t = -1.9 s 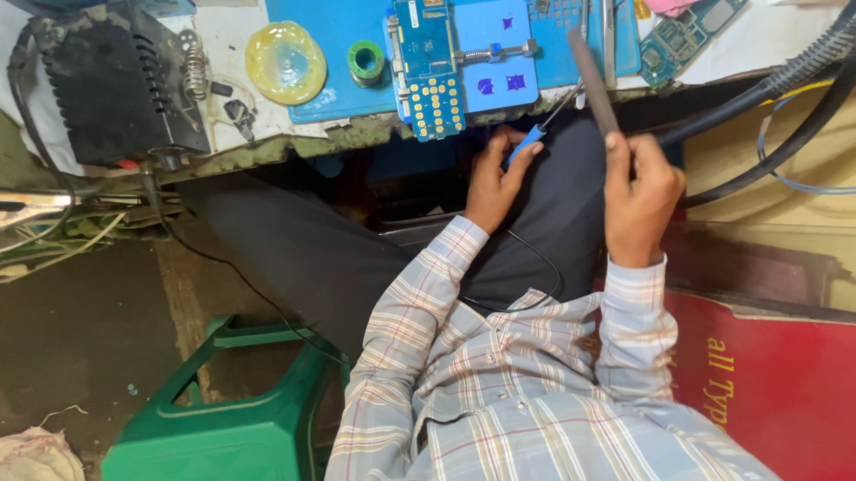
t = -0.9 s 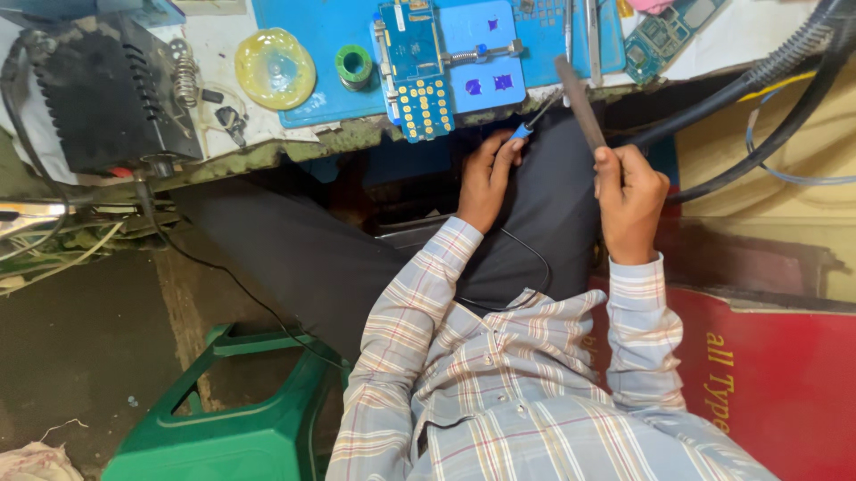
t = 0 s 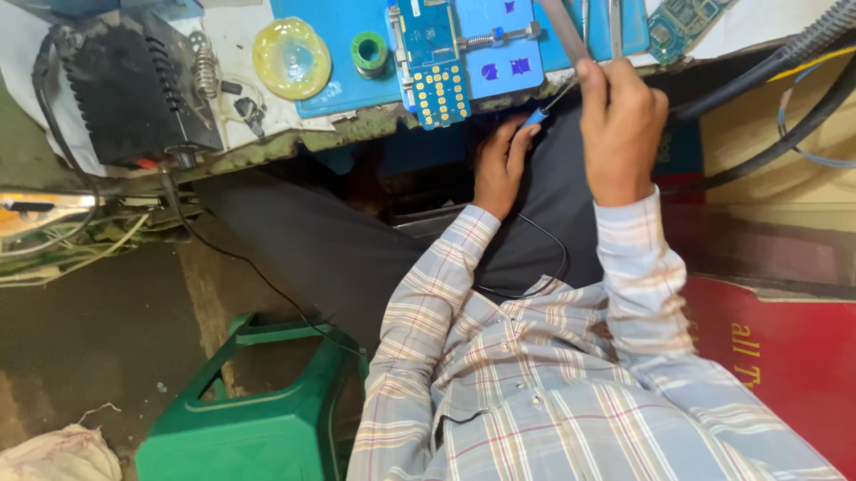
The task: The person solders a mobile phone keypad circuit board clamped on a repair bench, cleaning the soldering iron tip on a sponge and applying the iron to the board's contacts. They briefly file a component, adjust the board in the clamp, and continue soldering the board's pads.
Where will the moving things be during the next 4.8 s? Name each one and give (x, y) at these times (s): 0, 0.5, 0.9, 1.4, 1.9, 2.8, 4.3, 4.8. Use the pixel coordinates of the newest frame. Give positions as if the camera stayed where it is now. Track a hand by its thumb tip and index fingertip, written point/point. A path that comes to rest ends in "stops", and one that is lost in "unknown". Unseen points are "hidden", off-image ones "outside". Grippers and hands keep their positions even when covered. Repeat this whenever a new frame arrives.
blue-handled soldering iron: (535, 120) (536, 120) (537, 120) (537, 120) (534, 121) (534, 121) (581, 155) (572, 149)
flat metal file: (568, 32) (595, 41) (599, 76) (613, 80) (604, 35) hidden outside outside
left hand: (535, 122)/(535, 113) (537, 124)/(534, 114) (537, 124)/(536, 113) (535, 123)/(540, 119) (528, 125)/(537, 125) (539, 126)/(532, 119) (566, 176)/(566, 178) (556, 157)/(554, 153)
right hand: (589, 72)/(593, 95) (616, 81)/(624, 110) (620, 109)/(633, 139) (635, 120)/(638, 150) (616, 76)/(617, 111) outside (618, 180)/(612, 168) (589, 180)/(593, 151)

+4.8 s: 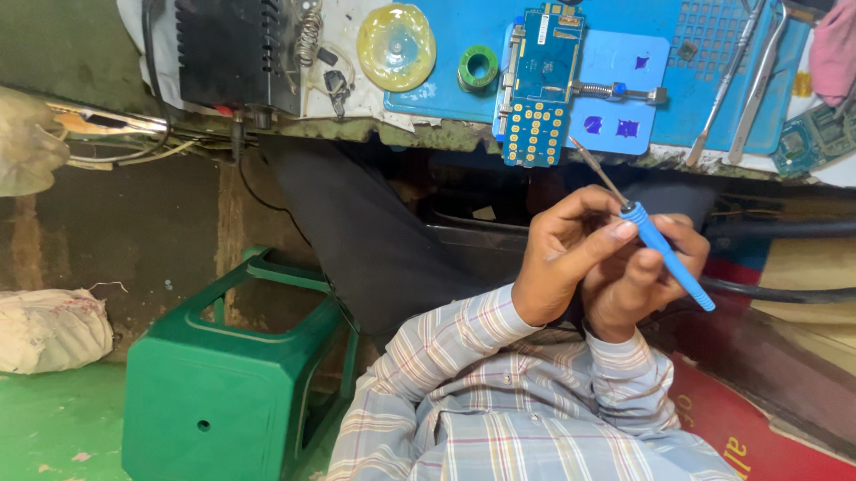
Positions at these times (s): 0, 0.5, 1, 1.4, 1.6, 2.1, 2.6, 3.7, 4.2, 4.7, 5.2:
blue-handled soldering iron: (643, 224) (668, 150) (674, 147) (675, 144) (676, 146) (673, 143) (691, 189) (692, 226) (747, 216) (737, 214) (740, 220)
left hand: (624, 227)/(623, 221) (507, 176)/(478, 148) (500, 173)/(494, 141) (499, 171)/(493, 141) (500, 170)/(494, 140) (496, 169)/(492, 142) (497, 171)/(494, 142) (487, 170)/(484, 144) (491, 168)/(487, 141) stops
right hand: (650, 264)/(663, 231) (696, 148)/(682, 145) (700, 142)/(687, 151) (701, 140)/(688, 148) (704, 141)/(690, 149) (700, 136)/(683, 146) (717, 204)/(711, 194) (692, 257)/(709, 225) (736, 239)/(751, 214) (734, 243)/(744, 212) (736, 249)/(751, 219)

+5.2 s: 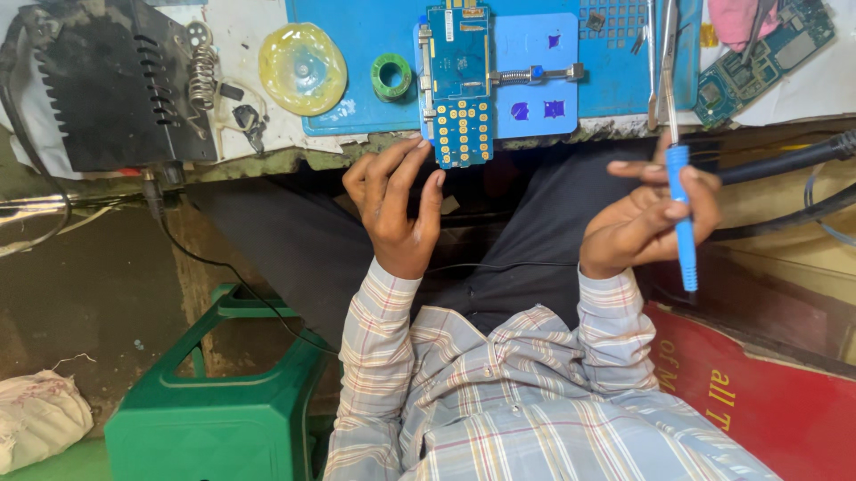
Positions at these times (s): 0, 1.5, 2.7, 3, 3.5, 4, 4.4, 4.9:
blue-handled soldering iron: (679, 176) (608, 105) (612, 103) (617, 103) (610, 104) (604, 102) (603, 103) (586, 50)
right hand: (681, 205)/(689, 173) (652, 90)/(622, 105) (654, 87)/(624, 105) (665, 86)/(632, 105) (653, 88)/(625, 108) (643, 87)/(614, 104) (643, 91)/(610, 104) (607, 48)/(596, 40)

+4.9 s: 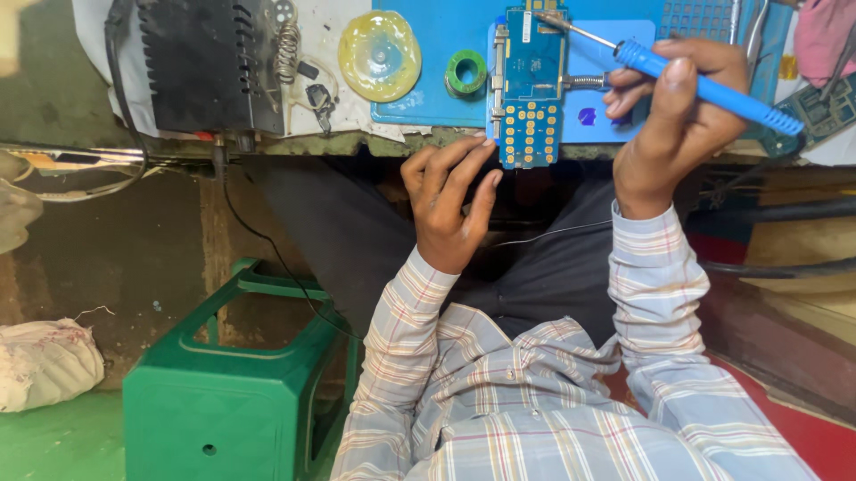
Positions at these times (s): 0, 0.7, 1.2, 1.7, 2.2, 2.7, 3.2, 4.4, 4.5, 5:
blue-handled soldering iron: (658, 68) (614, 86) (613, 87) (620, 90) (617, 88) (618, 86) (616, 87) stops
right hand: (683, 68)/(668, 59) (616, 90)/(619, 68) (614, 91)/(618, 69) (620, 98)/(623, 72) (621, 96)/(625, 72) (621, 95)/(623, 69) (618, 92)/(622, 67) (619, 85)/(624, 62) stops

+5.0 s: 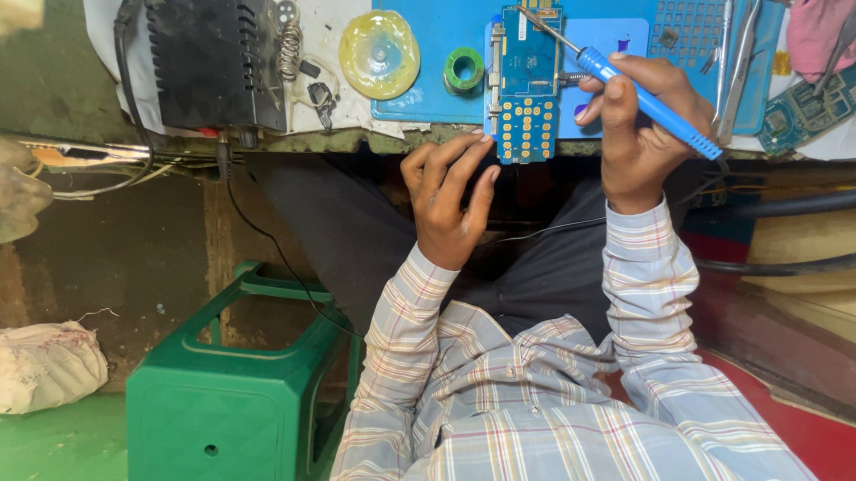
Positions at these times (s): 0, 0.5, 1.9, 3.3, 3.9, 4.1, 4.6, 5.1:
blue-handled soldering iron: (611, 77) (601, 92) (627, 65) (637, 43) (637, 33) (642, 29) (642, 38) (641, 53)
left hand: (492, 168)/(488, 139) (492, 167)/(487, 138) (494, 168)/(487, 134) (497, 168)/(487, 130) (342, 304)/(328, 292) (411, 334)/(407, 326) (408, 326)/(403, 319) (413, 315)/(405, 309)
right hand: (613, 82)/(616, 60) (597, 94)/(601, 72) (640, 79)/(636, 56) (658, 48)/(647, 26) (668, 0)/outside (669, 8)/(648, 1) (673, 28)/(655, 13) (672, 25)/(651, 9)

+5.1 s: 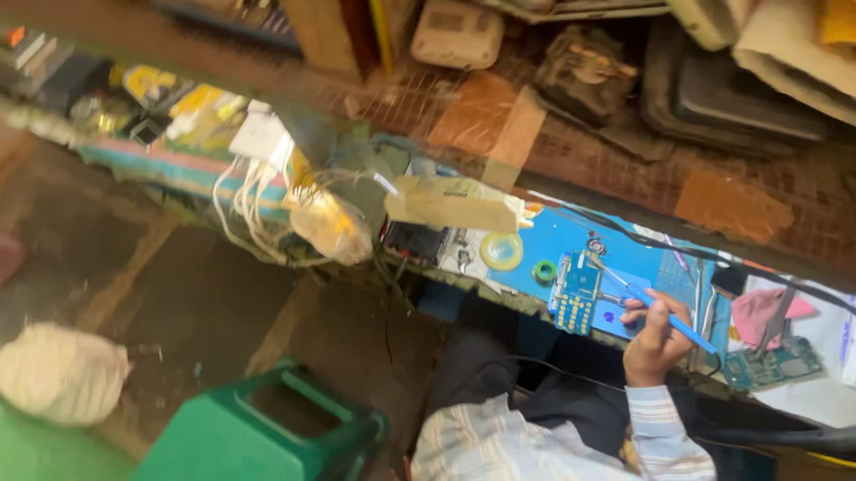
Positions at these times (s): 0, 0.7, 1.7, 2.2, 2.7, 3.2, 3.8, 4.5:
blue-handled soldering iron: (647, 299) (654, 309) (656, 335) (661, 317) (664, 325) (673, 320) (659, 348) (661, 358)
left hand: (431, 452)/(426, 445) (417, 464)/(408, 454) outside (534, 329)/(525, 304) (548, 340)/(538, 308) (548, 336)/(543, 308) stops
right hand: (664, 290)/(654, 280) (644, 284)/(640, 282) (679, 338)/(666, 333) (680, 316)/(667, 316) (681, 322)/(672, 324) (698, 331)/(689, 327) (681, 350)/(673, 346) (689, 356)/(670, 356)

